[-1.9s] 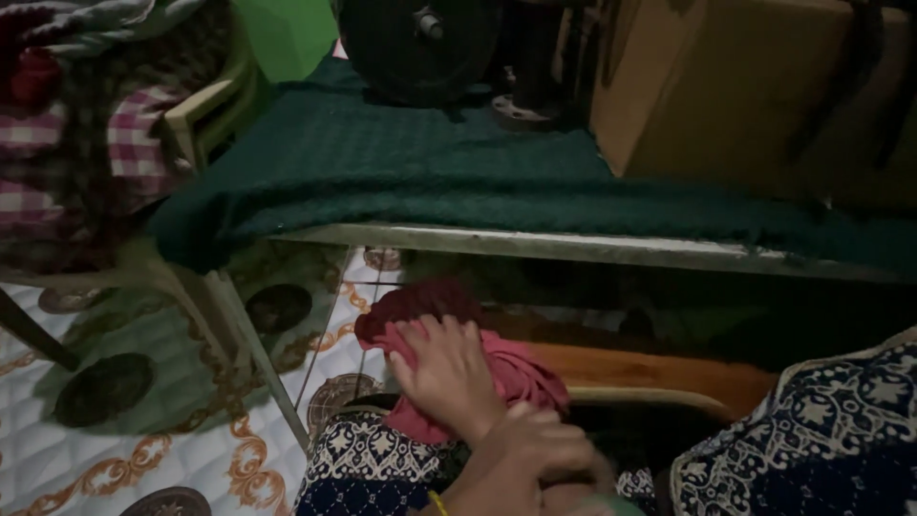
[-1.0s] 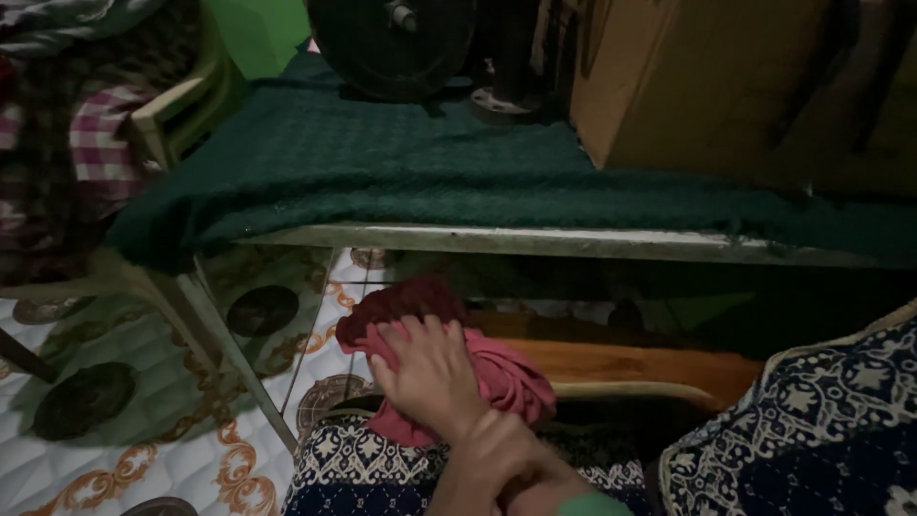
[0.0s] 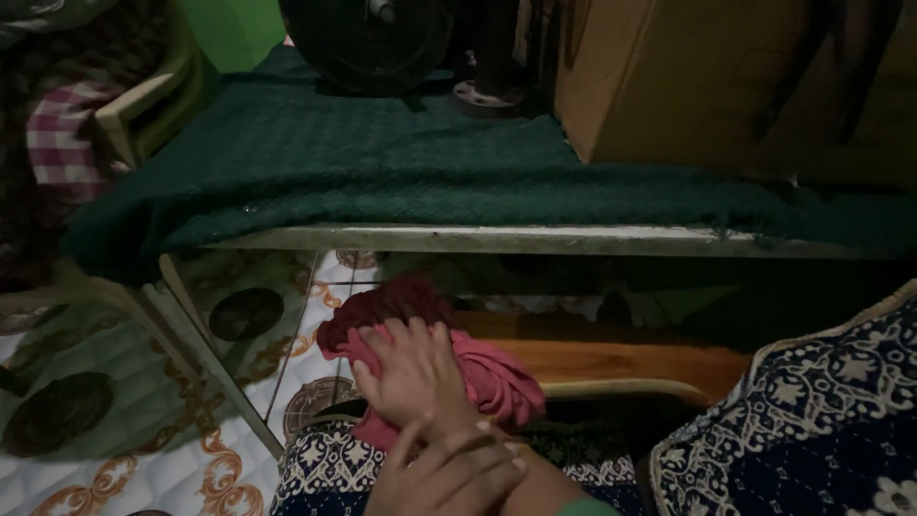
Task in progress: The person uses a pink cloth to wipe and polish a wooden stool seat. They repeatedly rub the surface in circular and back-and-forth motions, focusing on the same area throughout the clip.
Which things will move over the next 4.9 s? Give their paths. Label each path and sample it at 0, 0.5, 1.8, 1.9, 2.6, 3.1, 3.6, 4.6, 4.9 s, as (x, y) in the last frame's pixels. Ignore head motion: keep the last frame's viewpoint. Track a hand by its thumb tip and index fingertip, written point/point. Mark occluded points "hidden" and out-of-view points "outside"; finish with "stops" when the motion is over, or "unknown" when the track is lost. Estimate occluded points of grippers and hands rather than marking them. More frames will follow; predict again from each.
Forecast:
pink cloth: (444, 378) (447, 377) (454, 373) (453, 372) (609, 394) (479, 385) (593, 392) (580, 376) (576, 375)
left hand: (499, 497)/(521, 465) (530, 490)/(544, 458) (457, 481)/(481, 404) (453, 474)/(457, 382) (407, 329)/(384, 350) (411, 315)/(381, 346) (386, 303)/(369, 333) (385, 315)/(370, 320) (377, 314)/(369, 316)
right hand: (356, 366)/(365, 331) (361, 364)/(368, 329) (361, 370)/(371, 327) (358, 369)/(369, 327) (561, 339)/(577, 362) (432, 360)/(445, 350) (557, 350)/(562, 356) (533, 353)/(556, 352) (535, 359)/(536, 343)

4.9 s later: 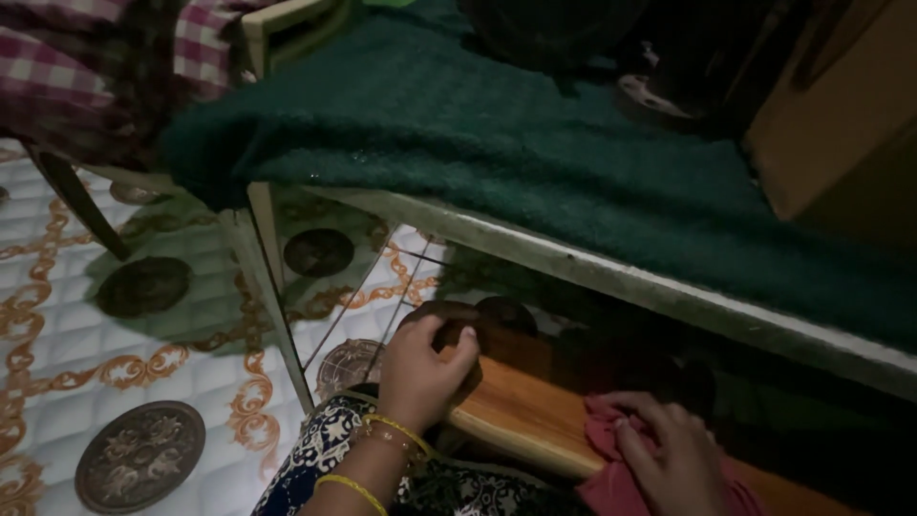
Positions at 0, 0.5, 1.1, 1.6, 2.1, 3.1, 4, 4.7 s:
pink cloth: (659, 459) (635, 454) (626, 452) (626, 450) (604, 453) (584, 439) (541, 422) (544, 422)
left hand: (471, 331)/(459, 326) (477, 337)/(455, 338) (474, 336)/(452, 332) (473, 331)/(452, 332) (472, 328)/(457, 326) (469, 330)/(451, 331) (467, 319)/(446, 338) (465, 325)/(440, 333)
right hand: (616, 423)/(619, 403) (575, 434)/(574, 416) (559, 427)/(559, 402) (559, 421)/(559, 399) (553, 411)/(549, 391) (537, 430)/(514, 383) (498, 383)/(507, 351) (502, 357)/(505, 361)

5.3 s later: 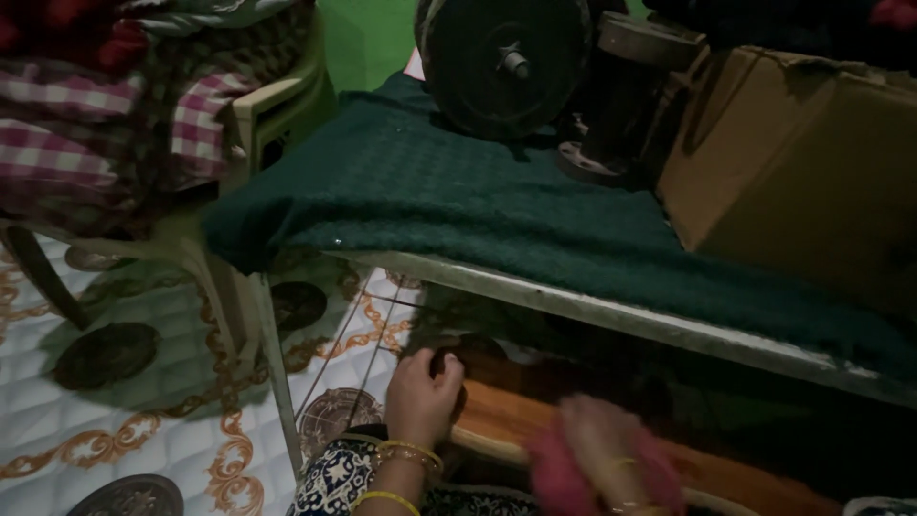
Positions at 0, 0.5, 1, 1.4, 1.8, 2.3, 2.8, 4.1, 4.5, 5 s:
pink cloth: (602, 462) (519, 436) (522, 455) (512, 458) (508, 464) stops
right hand: (559, 413)/(570, 436) (457, 409)/(461, 381) (451, 413)/(447, 390) (457, 448)/(459, 441) outside (425, 511)/(436, 496) outside outside outside/(431, 477) (482, 432)/(491, 381)

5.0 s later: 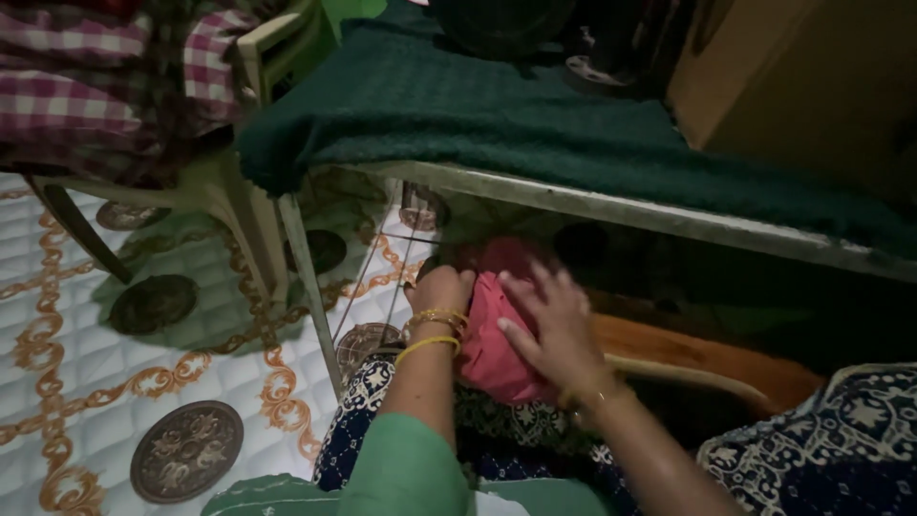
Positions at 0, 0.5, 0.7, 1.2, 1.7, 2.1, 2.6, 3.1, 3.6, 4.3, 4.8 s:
pink cloth: (516, 338) (529, 330) (537, 333) (519, 329) (521, 341) (653, 386) (642, 382) (747, 408) (607, 373) stops
left hand: (469, 272)/(455, 281) (467, 267)/(462, 279) (463, 258)/(456, 284) (431, 249)/(444, 258) (437, 276)/(422, 257) (557, 320)/(521, 284) (570, 317)/(517, 326) (568, 316)/(513, 330) (562, 311)/(516, 318) (566, 300)/(520, 309) (573, 300)/(528, 300)
right hand: (503, 323)/(508, 279) (475, 274)/(487, 272) (489, 280)/(501, 287) (453, 291)/(470, 284) (455, 332)/(445, 293) (620, 338)/(625, 347) (611, 335)/(618, 334) (752, 367)/(755, 379) (576, 323)/(587, 320) (595, 330)/(607, 312) (692, 345)/(705, 370)

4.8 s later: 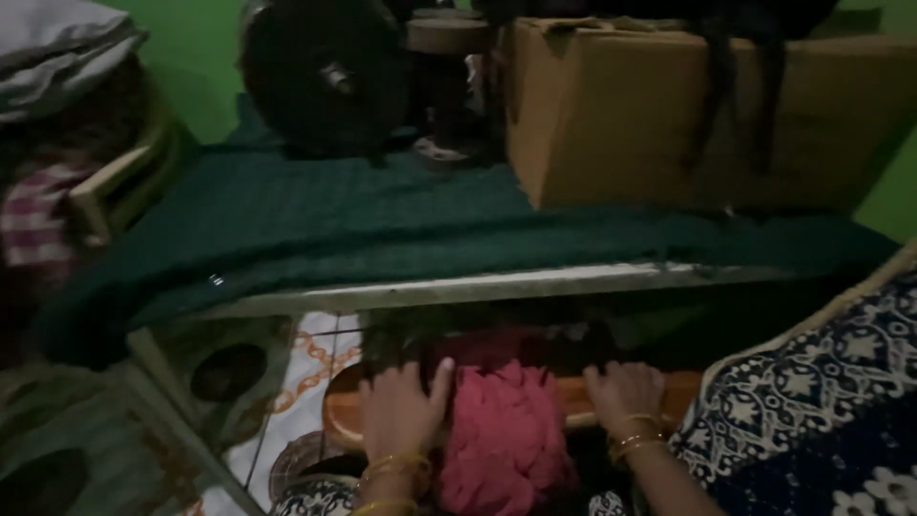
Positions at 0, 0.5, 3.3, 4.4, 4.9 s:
pink cloth: (504, 433) (489, 439) (428, 394) (525, 408) (516, 410)
left hand: (454, 365)/(418, 374) (486, 387)/(452, 392) (474, 497)/(426, 415) (408, 398)/(380, 390) (410, 400)/(381, 395)
right hand: (594, 371)/(613, 392) (594, 374)/(611, 394) (463, 386)/(450, 356) (459, 392)/(483, 375) (462, 404)/(478, 379)

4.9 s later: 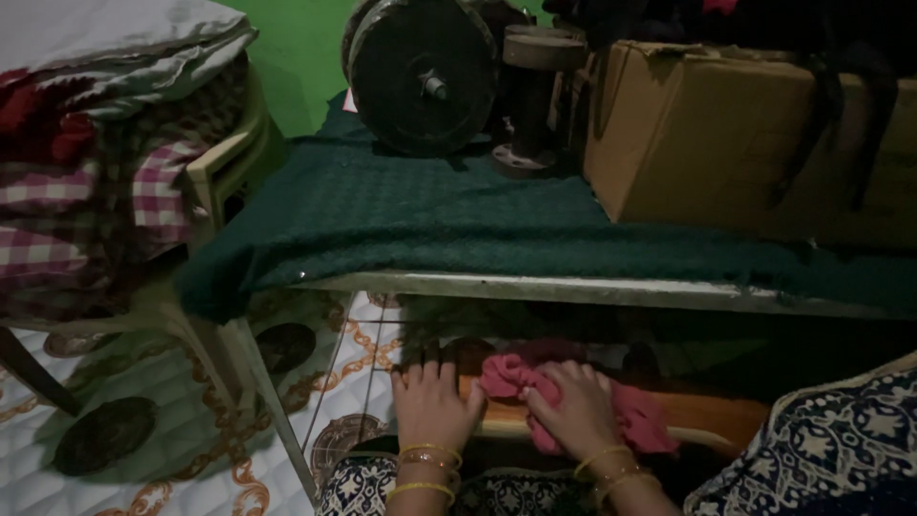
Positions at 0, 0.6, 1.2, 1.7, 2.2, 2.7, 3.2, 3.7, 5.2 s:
pink cloth: (576, 404) (577, 406) (595, 409) (560, 398) (559, 389) (557, 388) stops
left hand: (476, 383)/(448, 376) (479, 385)/(449, 374) (487, 389)/(450, 375) (507, 435)/(457, 359) (504, 437)/(456, 359) (505, 434)/(456, 362) (508, 436)/(458, 365) (507, 438)/(457, 367) (588, 455)/(580, 427)
right hand: (524, 392)/(538, 372) (527, 389)/(542, 373) (529, 382)/(552, 376) (514, 381)/(528, 371) (514, 373)/(517, 360) (510, 371)/(517, 360) (511, 373)/(519, 361) (510, 374)/(518, 363) (492, 382)/(501, 360)

